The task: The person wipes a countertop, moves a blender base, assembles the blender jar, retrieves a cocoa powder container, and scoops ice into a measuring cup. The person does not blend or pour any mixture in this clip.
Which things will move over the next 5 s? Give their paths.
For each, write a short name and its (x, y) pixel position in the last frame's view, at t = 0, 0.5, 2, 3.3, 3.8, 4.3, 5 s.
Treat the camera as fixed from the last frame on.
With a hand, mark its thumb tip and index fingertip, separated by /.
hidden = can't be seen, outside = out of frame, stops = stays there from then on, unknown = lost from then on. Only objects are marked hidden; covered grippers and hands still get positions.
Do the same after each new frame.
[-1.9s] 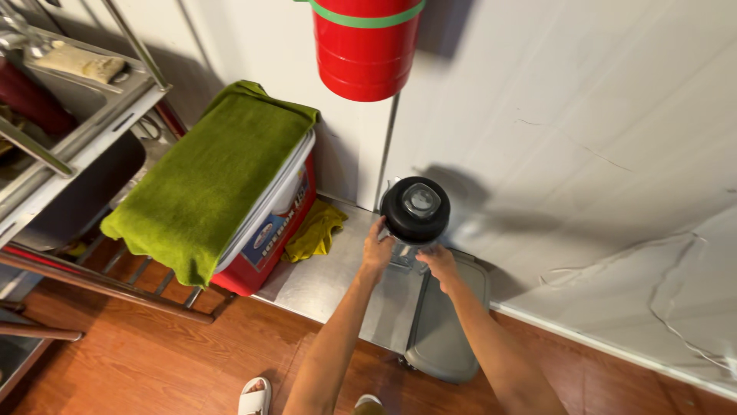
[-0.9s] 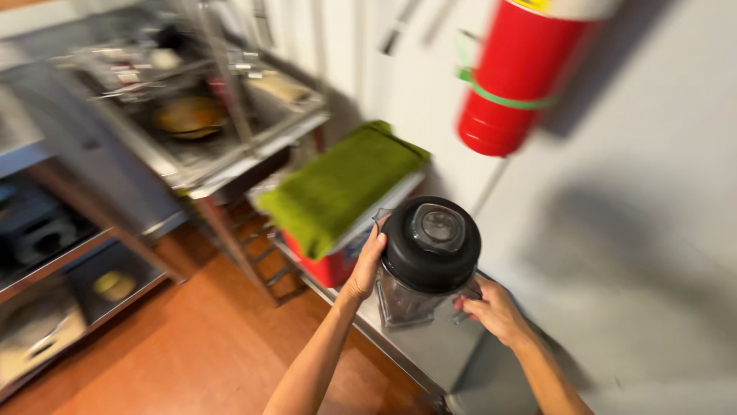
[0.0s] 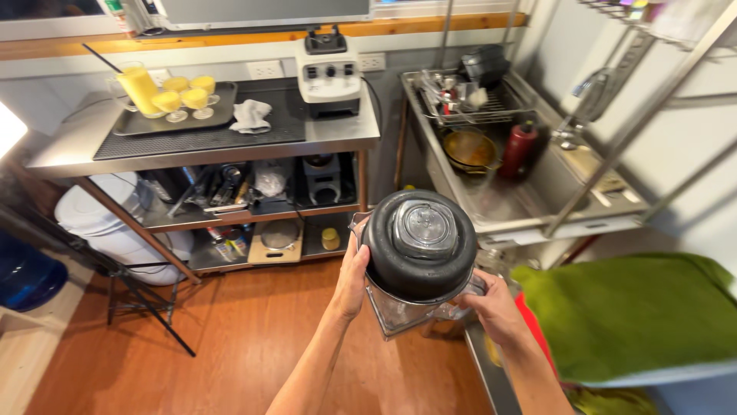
clear blender jar: (409, 288) (356, 196) outside outside outside outside outside
black blender lid: (419, 242) (360, 150) outside outside outside stops
left hand: (366, 245)/(375, 214) (311, 150)/(319, 138) outside outside outside outside outside
right hand: (457, 299)/(448, 279) (395, 196)/(395, 193) outside outside outside outside outside

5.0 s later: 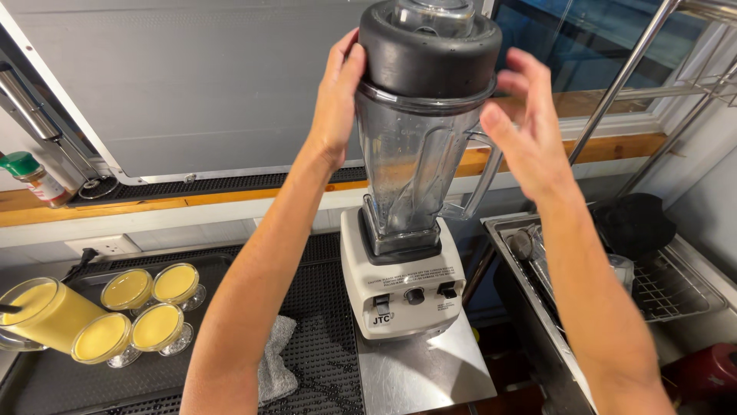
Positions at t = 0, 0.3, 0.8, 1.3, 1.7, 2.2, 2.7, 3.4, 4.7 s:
clear blender jar: (415, 161) (421, 159) (424, 157) (425, 156) (426, 154) (427, 152) (429, 141) (428, 138) (422, 152)
black blender lid: (430, 48) (440, 37) (440, 40) (440, 42) (444, 33) (451, 27) (469, 23) (495, 11) (295, 77)
left hand: (356, 47)/(363, 24) (395, 64)/(367, 21) (403, 72)/(370, 26) (403, 77)/(371, 33) (401, 72)/(363, 32) (401, 81)/(363, 43) (383, 68)/(361, 44) (381, 77)/(367, 47) (187, 103)/(227, 72)
right hand: (483, 112)/(516, 54) (461, 80)/outside (442, 71)/(462, 9) (447, 69)/outside (457, 49)/outside (481, 27)/outside outside outside (417, 21)/(301, 73)

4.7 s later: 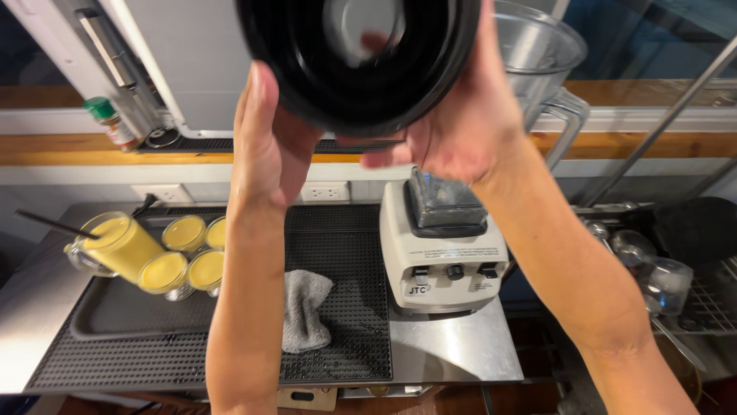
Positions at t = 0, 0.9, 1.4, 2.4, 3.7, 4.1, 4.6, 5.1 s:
black blender lid: (359, 52) (328, 193) (339, 217) (338, 244) (344, 245) stops
gray cloth: (305, 310) (305, 310) (305, 310) (305, 310) (305, 310) (332, 311) (386, 328) (452, 344)
left hand: (256, 71)/(294, 42) (290, 217)/(297, 207) (309, 235)/(312, 231) (315, 258)/(318, 258) (327, 277)/(315, 262) (339, 330)/(329, 305) (373, 324)/(368, 312) (406, 350)/(405, 343)
right hand: outside/(367, 48) (388, 202)/(345, 216) (386, 233)/(362, 240) (376, 262)/(369, 267) (359, 338)/(348, 325) (407, 344)/(396, 331) (417, 350)/(404, 321) (485, 359)/(458, 340)

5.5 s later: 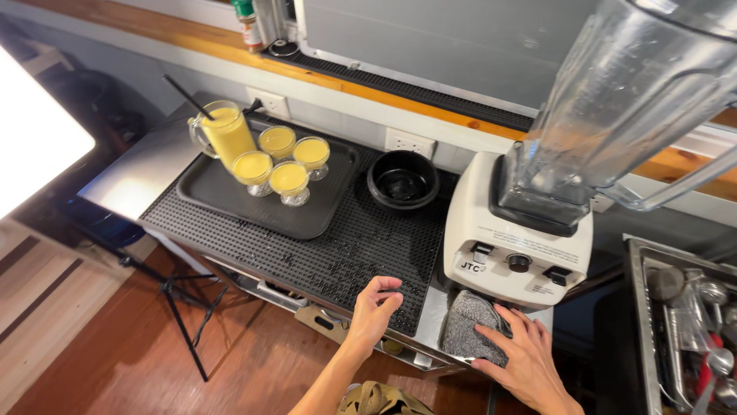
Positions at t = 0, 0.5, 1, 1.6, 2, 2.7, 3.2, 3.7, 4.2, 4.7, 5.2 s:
black blender lid: (403, 180) (403, 180) (403, 180) (403, 180) (403, 180) (403, 180) (403, 180) (403, 180) (403, 180) (381, 198) (343, 191)
gray cloth: (472, 326) (414, 353) stops
black tray with yellow drinks: (269, 175) (269, 175) (269, 175) (269, 175) (248, 183) (250, 176) (251, 175) (254, 171) (265, 185) (252, 168) (207, 175)
left hand: (400, 297)/(399, 285) (401, 301)/(393, 292) (324, 285)/(331, 287) (173, 214)/(160, 196) (181, 190)/(175, 176) (197, 154)/(196, 153) (205, 151)/(202, 150) (217, 146)/(212, 148) (211, 151)/(214, 149) (184, 162)/(183, 145) (212, 241)/(218, 227)
right hand: (476, 366)/(476, 326) (492, 322)/(484, 312) (402, 300)/(396, 293) (312, 236)/(327, 224) (312, 210)/(335, 197) (304, 212)/(332, 202) (309, 201)/(329, 196) (308, 197)/(327, 191) (346, 210)/(365, 216) (389, 224)/(418, 230) (365, 211)/(393, 217)

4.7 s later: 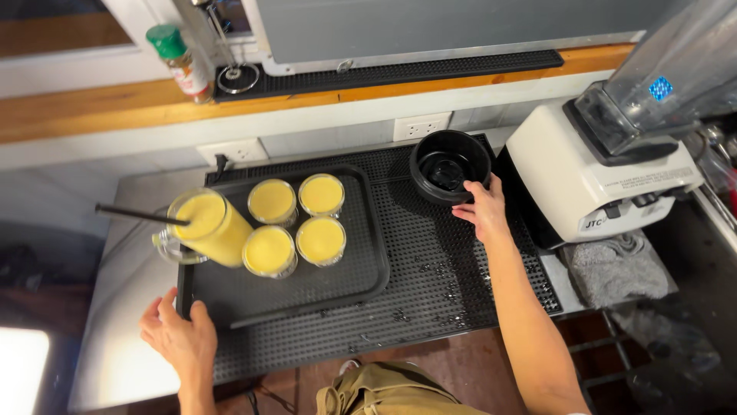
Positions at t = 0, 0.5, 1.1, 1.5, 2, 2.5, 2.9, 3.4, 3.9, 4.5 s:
black blender lid: (450, 166) (430, 183) (475, 187) (475, 187) (475, 187) hidden hidden hidden hidden hidden
black tray with yellow drinks: (282, 246) (297, 286) stops
left hand: (195, 307)/(174, 291) (358, 340)/(354, 322) (388, 326)/(383, 308) (395, 318)/(381, 296) (419, 351)/(405, 324) (380, 336)/(364, 322) (370, 346)/(345, 330) outside/(340, 410) outside outside
right hand: (467, 184)/(481, 171) (445, 189)/(455, 177) (460, 265)/(455, 239) (461, 286)/(457, 262) (473, 299)/(472, 267) (396, 296)/(389, 281) (360, 336)/(354, 326) (361, 398)/(351, 390) outside outside

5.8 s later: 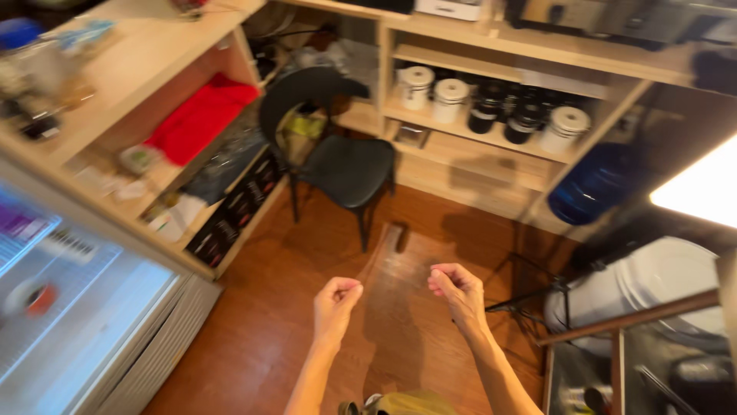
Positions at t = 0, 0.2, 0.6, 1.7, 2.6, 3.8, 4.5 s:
left hand: (360, 288)/(358, 286) (379, 247)/(375, 242) (423, 196)/(421, 192) (430, 143)/(429, 140) (428, 104)/(436, 108) (454, 135)/(455, 132) (474, 138)/(473, 121)
right hand: (437, 272)/(433, 270) (451, 240)/(446, 244) (457, 202)/(454, 206) (459, 128)/(459, 132) (447, 123)/(463, 118) (466, 147)/(467, 143) (488, 148)/(500, 135)

